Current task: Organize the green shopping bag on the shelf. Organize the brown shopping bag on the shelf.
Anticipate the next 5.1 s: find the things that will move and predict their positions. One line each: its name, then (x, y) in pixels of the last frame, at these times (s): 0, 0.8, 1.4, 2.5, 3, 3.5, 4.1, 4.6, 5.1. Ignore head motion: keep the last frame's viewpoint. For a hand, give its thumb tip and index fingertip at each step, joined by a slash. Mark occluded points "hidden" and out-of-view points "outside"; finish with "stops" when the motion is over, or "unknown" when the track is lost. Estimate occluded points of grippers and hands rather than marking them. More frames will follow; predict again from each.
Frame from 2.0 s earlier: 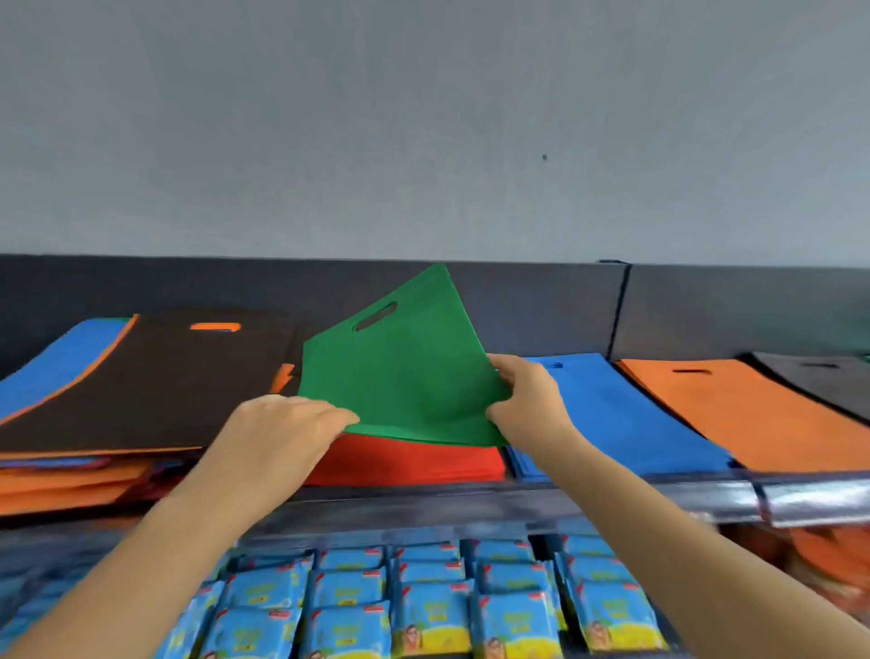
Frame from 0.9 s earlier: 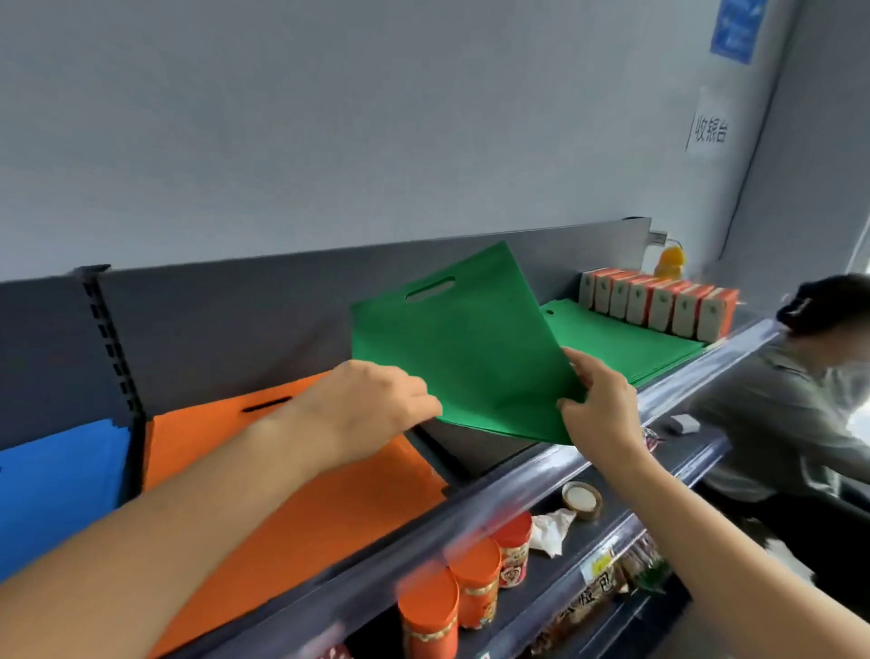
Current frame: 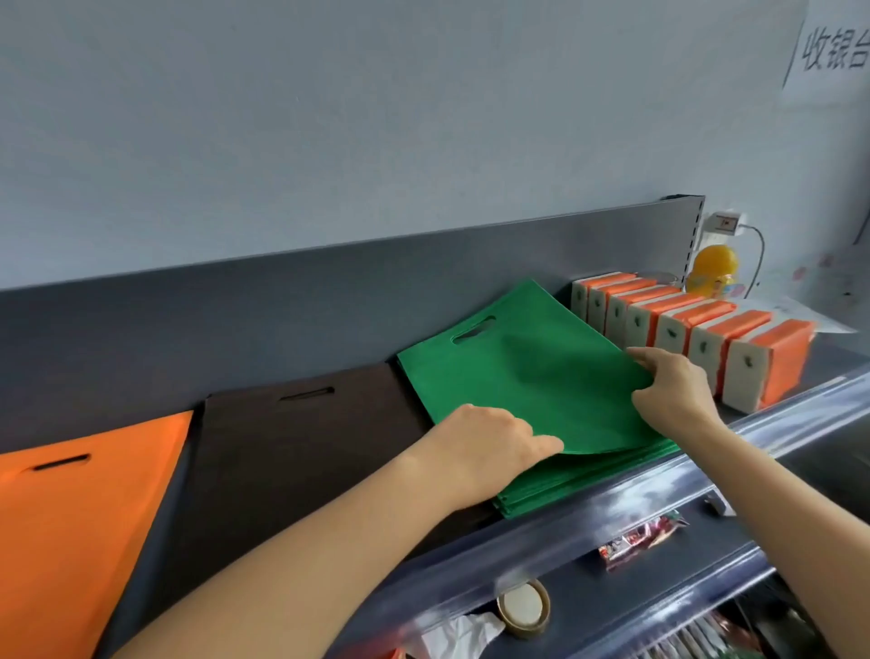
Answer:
green shopping bag: (530, 378) (489, 407) stops
brown shopping bag: outside outside outside outside outside outside outside outside (134, 486)
left hand: (502, 429)/(559, 426) outside/(35, 572) unknown
right hand: (653, 395)/(632, 344) (240, 454)/(213, 420) unknown

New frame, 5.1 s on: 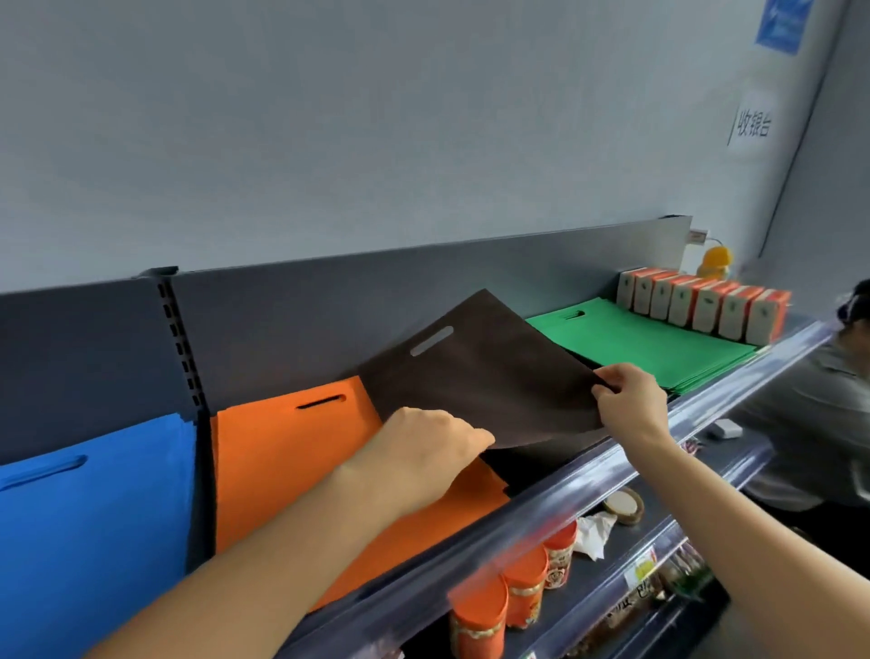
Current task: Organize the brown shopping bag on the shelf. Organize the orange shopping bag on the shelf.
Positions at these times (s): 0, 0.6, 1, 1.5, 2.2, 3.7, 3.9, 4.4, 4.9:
brown shopping bag: (483, 380) (500, 407) (510, 375) stops
left hand: (446, 429)/(490, 422) (574, 463)/(548, 440) (346, 496)/(347, 463) unknown
right hand: (600, 386)/(594, 373) (596, 390)/(584, 369) (418, 400)/(391, 380) outside unknown

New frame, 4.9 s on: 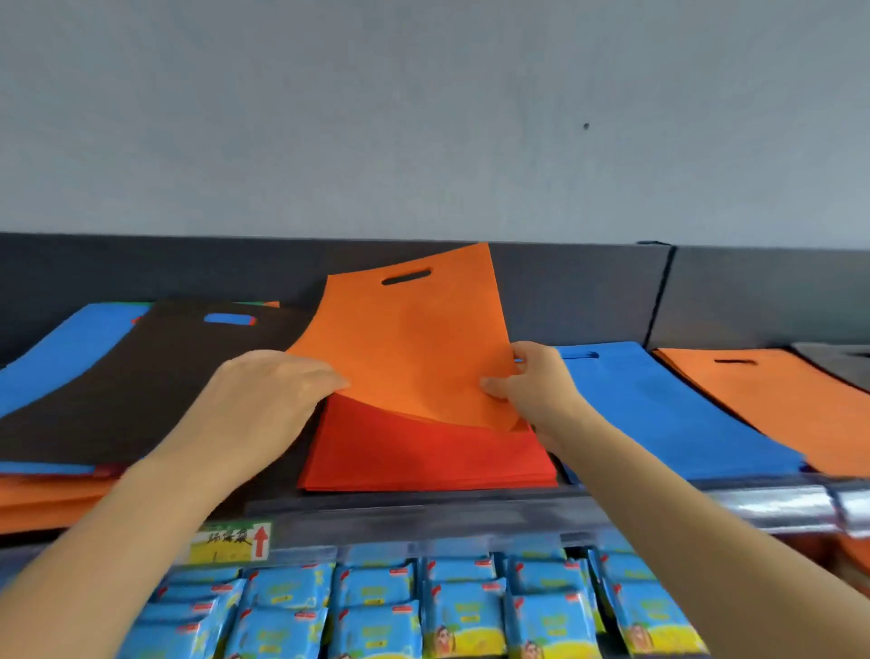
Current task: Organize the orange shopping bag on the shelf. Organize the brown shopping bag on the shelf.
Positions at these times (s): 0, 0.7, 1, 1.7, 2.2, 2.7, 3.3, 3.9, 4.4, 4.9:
orange shopping bag: (415, 340) (747, 358) (819, 370) (853, 417) stops
brown shopping bag: (150, 380) (150, 380) (150, 380) (150, 380) (150, 380) (150, 380) (193, 370) (201, 362) (247, 379) (363, 366)
left hand: (291, 408)/(335, 391) (718, 439)/(774, 425) (791, 437)/(844, 426) outside/(862, 457) (697, 450)/(672, 432) (253, 506)/(237, 450) (163, 468)/(135, 404) (84, 407)/(47, 444) (82, 434)/(115, 425) (236, 428)/(274, 428)
right hand: (480, 381)/(483, 361) (861, 392)/(852, 368) outside outside/(864, 408) (762, 413)/(730, 390) (450, 449)/(429, 419) (223, 430)/(214, 433) (275, 327)/(281, 378) (297, 411)/(301, 394) (434, 402)/(441, 385)

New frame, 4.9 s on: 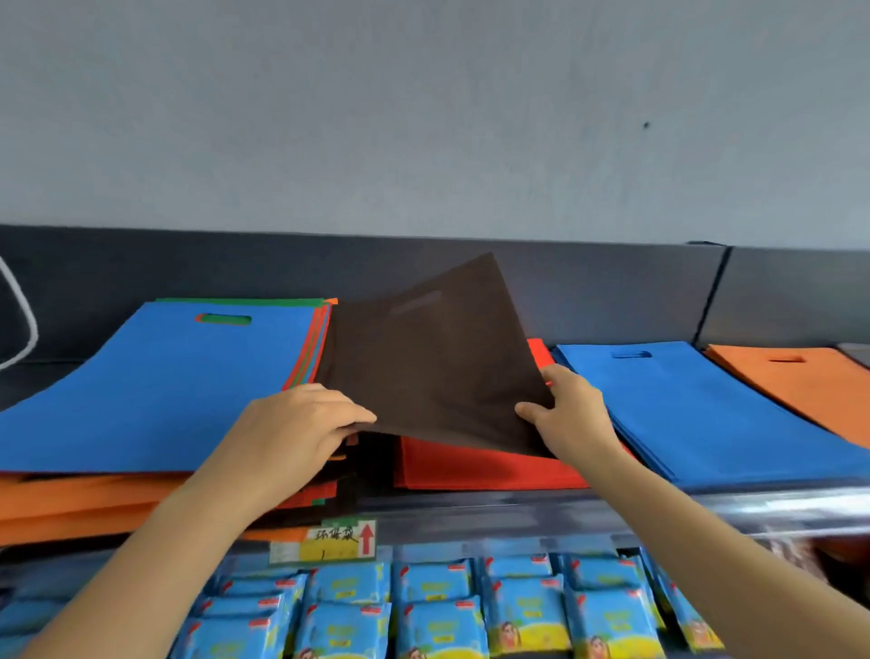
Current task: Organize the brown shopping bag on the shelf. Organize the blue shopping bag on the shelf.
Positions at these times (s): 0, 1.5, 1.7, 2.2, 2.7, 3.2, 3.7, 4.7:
brown shopping bag: (435, 364) outside outside outside outside stops
blue shopping bag: (170, 387) (170, 387) (170, 387) (170, 387) (170, 387) (170, 387) (170, 387) (181, 373)
left hand: (340, 427)/(371, 427) outside outside outside outside outside/(835, 473) outside/(385, 599) (176, 440)/(142, 416)
right hand: (519, 401)/(524, 384) outside outside outside outside (848, 422)/(813, 398) (562, 487)/(527, 453) (222, 434)/(222, 412)

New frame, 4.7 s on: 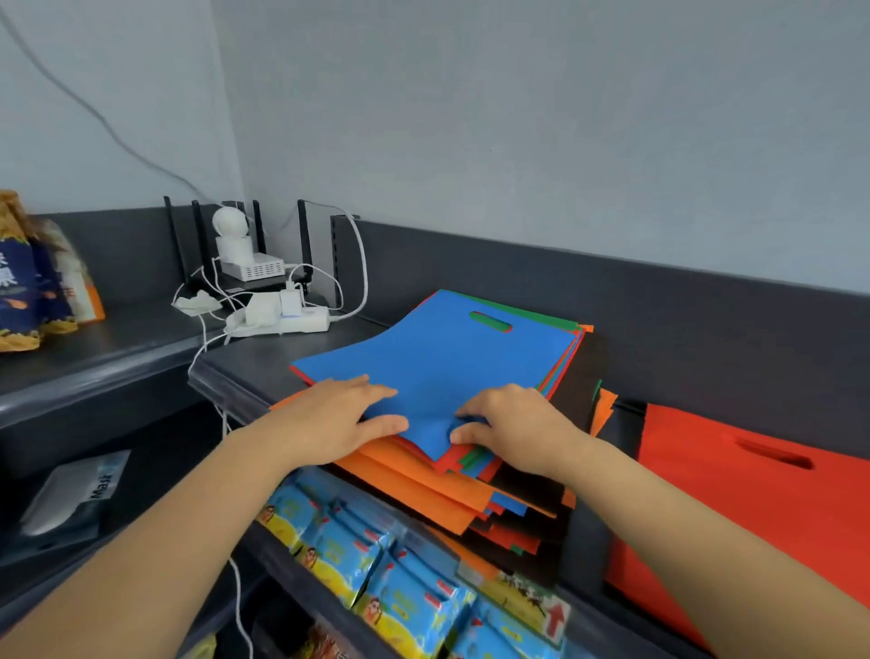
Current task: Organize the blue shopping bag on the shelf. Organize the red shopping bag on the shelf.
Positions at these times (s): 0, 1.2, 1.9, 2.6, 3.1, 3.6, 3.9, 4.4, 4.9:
blue shopping bag: (435, 360) (606, 420) outside outside stops
red shopping bag: (449, 462) (449, 462) (449, 462) (449, 462) (449, 462) (429, 381) (431, 371) (439, 367) (665, 440)
left hand: (413, 424)/(400, 387) (514, 478)/(536, 490) outside outside (434, 437)/(424, 410) (410, 453)/(409, 400) (399, 414)/(397, 411) (401, 398)/(383, 417) (597, 548)/(643, 538)
right hand: (447, 429)/(453, 407) (762, 558)/(748, 513) unknown

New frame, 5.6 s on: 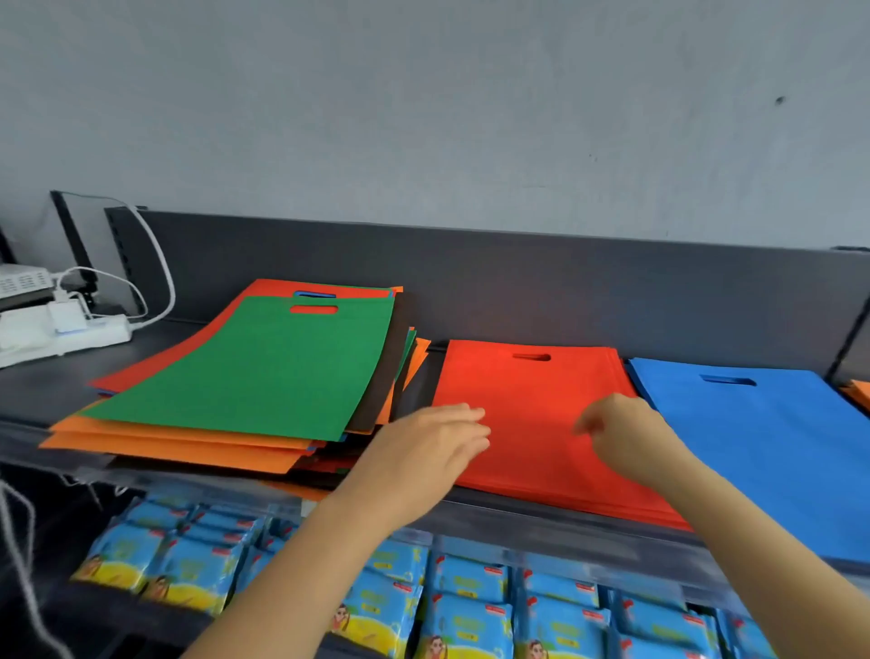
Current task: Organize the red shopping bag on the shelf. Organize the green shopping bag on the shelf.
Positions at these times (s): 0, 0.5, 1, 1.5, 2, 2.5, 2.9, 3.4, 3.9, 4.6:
green shopping bag: (265, 370) (253, 367) (239, 356) (234, 369) (507, 384) outside outside outside outside outside
left hand: (489, 434)/(496, 420) (246, 414)/(252, 394) (239, 404)/(244, 401) (254, 419)/(271, 397) (407, 468)/(446, 462) (844, 606)/outside outside outside outside outside
right hand: (601, 430)/(570, 428) (299, 458)/(320, 411) (309, 414)/(327, 428) (345, 417)/(355, 403) (624, 458)/(613, 419) outside outside outside outside outside

